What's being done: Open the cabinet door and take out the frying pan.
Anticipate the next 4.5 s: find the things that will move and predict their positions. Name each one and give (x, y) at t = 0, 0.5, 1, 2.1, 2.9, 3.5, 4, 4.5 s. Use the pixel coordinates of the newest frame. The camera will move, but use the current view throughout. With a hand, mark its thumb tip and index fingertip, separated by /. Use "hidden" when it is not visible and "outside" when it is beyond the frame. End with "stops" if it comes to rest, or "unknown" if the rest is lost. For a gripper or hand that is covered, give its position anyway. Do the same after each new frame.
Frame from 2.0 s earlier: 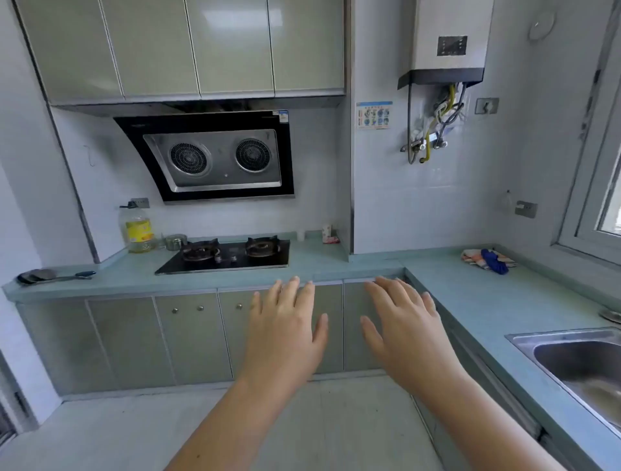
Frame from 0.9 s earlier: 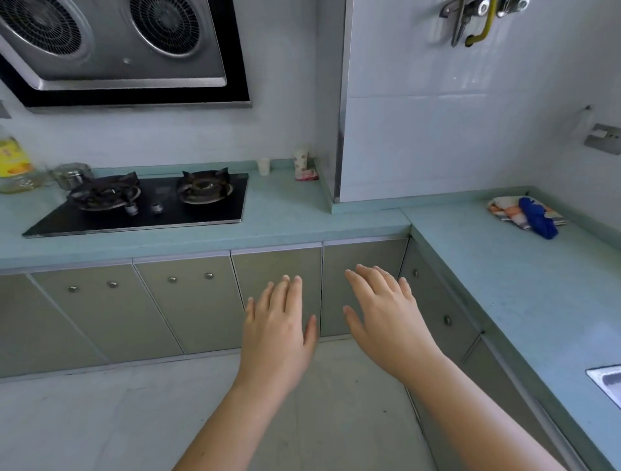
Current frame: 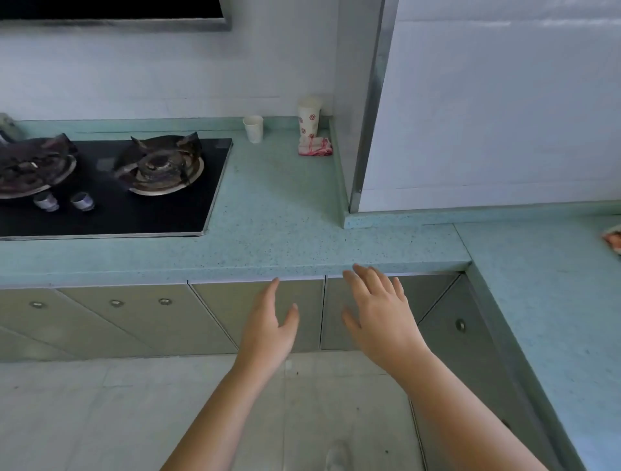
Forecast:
green cabinet door: (254, 309) (254, 309) (263, 308) (265, 313) (250, 334) (219, 354) (198, 365) (192, 360)
left hand: (293, 300)/(276, 269) (300, 285)/(289, 273) (318, 277)/(299, 273) (320, 296)/(316, 291) (303, 355)/(298, 344) (213, 433)/(190, 412) (149, 461)/(124, 431) (157, 432)/(126, 414)
right hand: (350, 317)/(352, 282) (336, 285)/(335, 261) (330, 277)/(330, 267) (331, 293)/(331, 278) (308, 349)/(311, 331) (239, 405)/(238, 367) (171, 439)/(176, 392) (207, 401)/(211, 361)

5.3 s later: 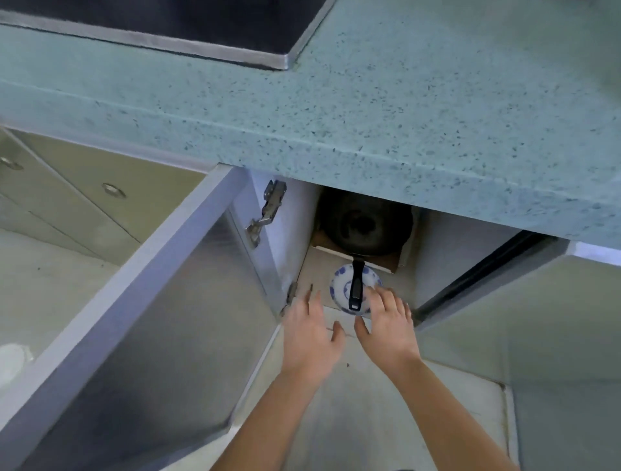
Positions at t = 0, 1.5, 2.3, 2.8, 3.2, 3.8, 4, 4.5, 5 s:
black frying pan: (365, 223) (362, 233) (363, 235) (369, 229) (363, 252) (348, 289) (348, 307) (321, 440) outside
left hand: (339, 318)/(317, 289) (363, 289)/(357, 272) (365, 299)/(361, 280) (363, 304)/(361, 284) (358, 342)/(361, 328) (348, 417)/(352, 399) (341, 456)/(346, 431) outside unknown
right hand: (356, 314)/(366, 281) (352, 268)/(349, 272) (349, 275)/(350, 279) (350, 276)/(351, 280) (344, 308)/(347, 315) (327, 369)/(334, 377) (323, 394)/(328, 407) outside outside

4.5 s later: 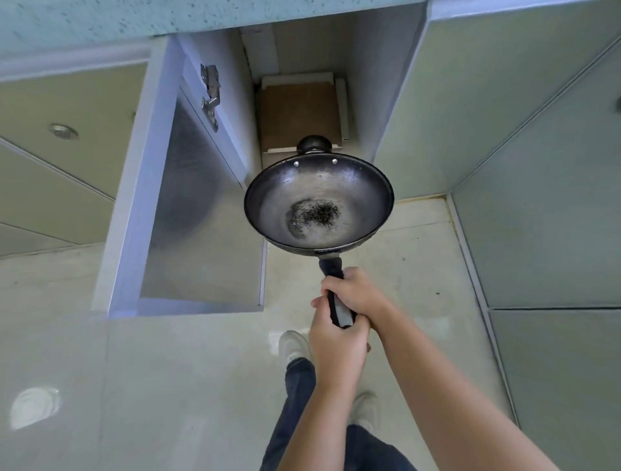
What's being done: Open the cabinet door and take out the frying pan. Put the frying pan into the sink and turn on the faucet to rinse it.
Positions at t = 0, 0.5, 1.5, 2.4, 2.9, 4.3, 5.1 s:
black frying pan: (318, 204) (373, 221) hidden hidden hidden hidden hidden
left hand: (358, 317)/(353, 301) (404, 440)/(401, 403) unknown
right hand: (322, 289)/(329, 293) (353, 355)/(360, 369) unknown

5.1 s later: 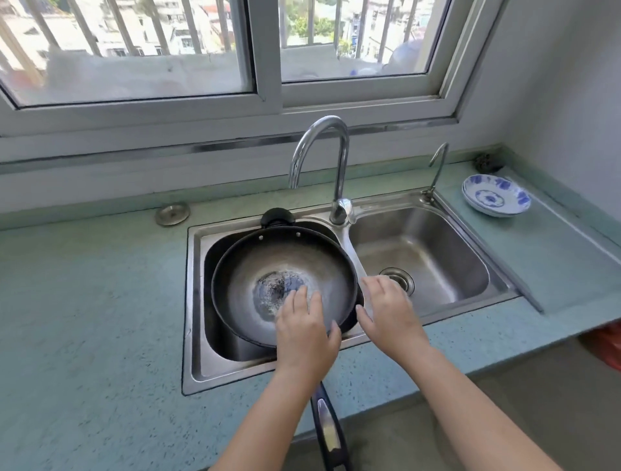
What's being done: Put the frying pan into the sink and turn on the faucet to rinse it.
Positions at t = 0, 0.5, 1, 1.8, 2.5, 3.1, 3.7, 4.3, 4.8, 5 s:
left hand: (332, 337)/(315, 311) (347, 280)/(329, 264) (355, 245)/(339, 239) (355, 251)/(339, 246) (333, 308)/(311, 291) (328, 405)/(302, 386) (341, 415)/(319, 401) (322, 419)/(315, 406) (326, 420)/(317, 405) (341, 412)/(334, 407)
right hand: (359, 312)/(365, 287) (368, 256)/(364, 232) (359, 237)/(352, 219) (360, 229)/(355, 215) (368, 290)/(361, 267) (340, 372)/(338, 346) (311, 387)/(311, 393) (288, 392)/(292, 399) (288, 389)/(295, 395) (300, 383)/(307, 388)

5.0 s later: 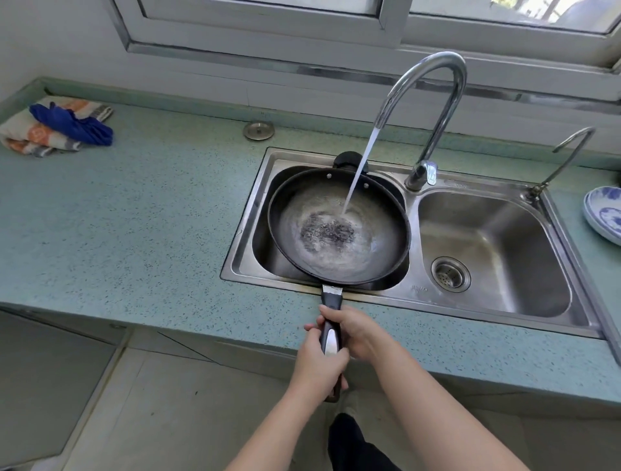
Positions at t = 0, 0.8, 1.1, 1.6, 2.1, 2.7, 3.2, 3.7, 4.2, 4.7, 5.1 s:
black frying pan: (339, 226) (335, 226) (343, 227) (344, 226) (350, 218) (362, 208) (351, 208) (345, 206) (373, 198) (369, 197) (359, 197)
left hand: (343, 350)/(339, 342) (323, 346)/(319, 339) (340, 353)/(336, 347) (329, 343)/(318, 330) (324, 349)/(333, 341) (343, 352)/(345, 344) (337, 348)/(339, 346) (327, 331)/(331, 335) (337, 314)/(341, 316) (341, 314)/(346, 316) (341, 318)/(343, 318)
right hand: (317, 310)/(321, 316) (300, 308)/(303, 316) (319, 307)/(319, 320) (312, 311)/(314, 314) (329, 294)/(317, 305) (337, 292)/(337, 303) (322, 294)/(328, 300) (316, 293)/(324, 298) (334, 277)/(339, 285) (331, 273)/(340, 283) (329, 273)/(345, 279)

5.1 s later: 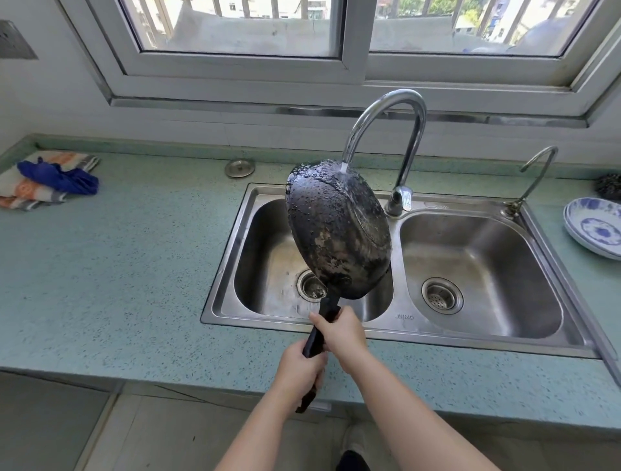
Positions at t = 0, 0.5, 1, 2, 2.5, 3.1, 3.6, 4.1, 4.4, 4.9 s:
black frying pan: (338, 228) (313, 229) (314, 229) (316, 229) (325, 229) (324, 229) (314, 227) (320, 227) (319, 235) (317, 242)
left hand: (322, 358)/(323, 358) (308, 359)/(309, 358) (321, 358)/(319, 358) (315, 358)/(318, 355) (313, 361)/(323, 358) (314, 356)/(318, 358) (298, 354)/(305, 349) (298, 356)/(297, 347) (310, 351)/(300, 328) (328, 359)/(316, 349)
right hand: (308, 310)/(325, 315) (289, 314)/(312, 315) (299, 313)/(322, 315) (294, 312)/(317, 312) (302, 313)/(318, 316) (300, 314)/(314, 315) (291, 316)/(299, 320) (293, 314)/(290, 323) (305, 313)/(296, 323) (309, 324)/(301, 335)

